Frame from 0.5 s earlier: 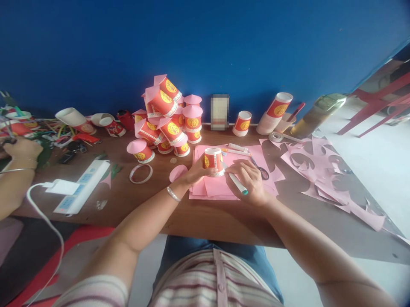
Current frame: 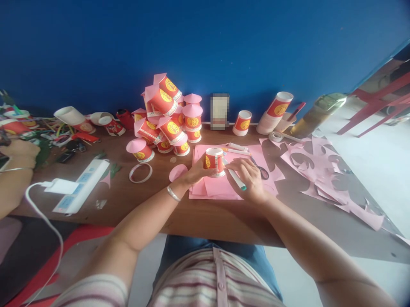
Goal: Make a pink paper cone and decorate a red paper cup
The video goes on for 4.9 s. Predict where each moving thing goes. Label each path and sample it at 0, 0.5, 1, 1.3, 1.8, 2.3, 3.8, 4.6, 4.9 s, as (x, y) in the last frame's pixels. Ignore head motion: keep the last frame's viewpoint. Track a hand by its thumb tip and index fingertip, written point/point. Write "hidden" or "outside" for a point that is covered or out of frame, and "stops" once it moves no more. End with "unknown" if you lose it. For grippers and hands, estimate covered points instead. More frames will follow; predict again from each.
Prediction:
white craft knife with teal end: (236, 178) (232, 183) (230, 186) (235, 180) (232, 183) (232, 184) (234, 182) (230, 186) (234, 183)
right hand: (230, 172)/(223, 169) (229, 176)/(220, 175) (226, 179)/(217, 178) (230, 173)/(222, 171) (228, 177)/(219, 175) (227, 177)/(220, 177) (230, 175)/(222, 172) (226, 179)/(218, 179) (230, 175)/(221, 173)

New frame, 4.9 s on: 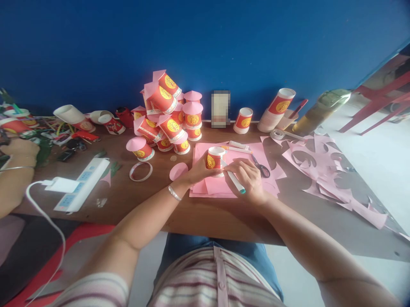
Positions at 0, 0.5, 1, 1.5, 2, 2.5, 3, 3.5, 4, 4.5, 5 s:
left hand: (225, 172)/(222, 156) (224, 171)/(221, 157) (222, 169)/(221, 158) (224, 172)/(222, 154) (223, 171)/(221, 154) (222, 170)/(221, 163) (222, 169)/(221, 163) (222, 171)/(223, 159) (222, 170)/(219, 164) (222, 172)/(222, 156) (222, 168)/(219, 161)

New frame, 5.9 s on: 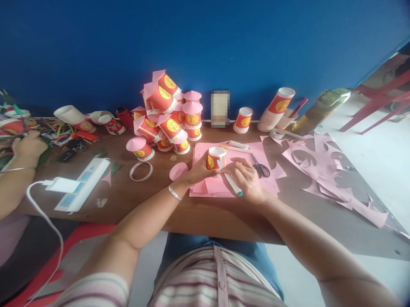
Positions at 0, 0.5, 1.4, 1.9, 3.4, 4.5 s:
white craft knife with teal end: (232, 182) (232, 183) (230, 183) (230, 185) (232, 167) (240, 172)
left hand: (225, 172)/(223, 154) (222, 170)/(220, 155) (225, 173)/(222, 154) (223, 171)/(221, 154) (214, 161)/(219, 149) (221, 166)/(221, 155)
right hand: (226, 175)/(218, 174) (226, 175)/(221, 177) (226, 177)/(218, 175) (225, 176)/(219, 178) (228, 166)/(224, 157) (229, 166)/(224, 157)

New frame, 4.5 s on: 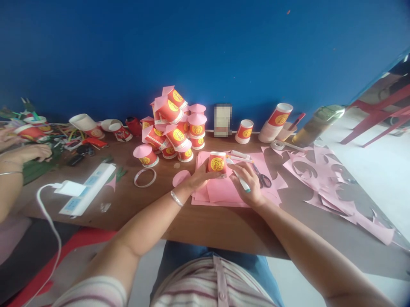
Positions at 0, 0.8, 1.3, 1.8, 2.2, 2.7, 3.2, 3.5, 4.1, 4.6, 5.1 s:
white craft knife with teal end: (242, 181) (247, 180) (240, 188) stops
right hand: (231, 175)/(227, 166) (237, 172)/(234, 172) (231, 180)/(230, 181) stops

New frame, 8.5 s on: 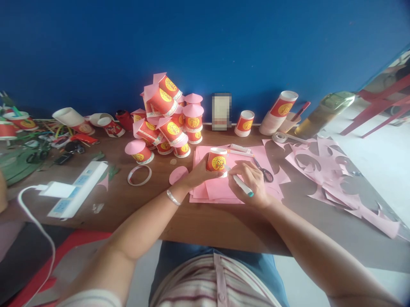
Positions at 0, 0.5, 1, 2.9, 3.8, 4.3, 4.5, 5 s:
white craft knife with teal end: (241, 183) (240, 184) (239, 184) (229, 176) (240, 182) (240, 189) (239, 188) (236, 187)
left hand: (226, 173)/(222, 157) (226, 173)/(223, 158) (225, 173)/(223, 157) (222, 169)/(222, 167) (222, 168)/(224, 160) (222, 172)/(222, 157) stops
right hand: (233, 175)/(229, 179) (232, 176)/(228, 180) (232, 177)/(229, 182) (232, 175)/(217, 173) (230, 173)/(221, 164) (230, 177)/(220, 173) (229, 178)/(223, 177) (229, 177)/(223, 178)

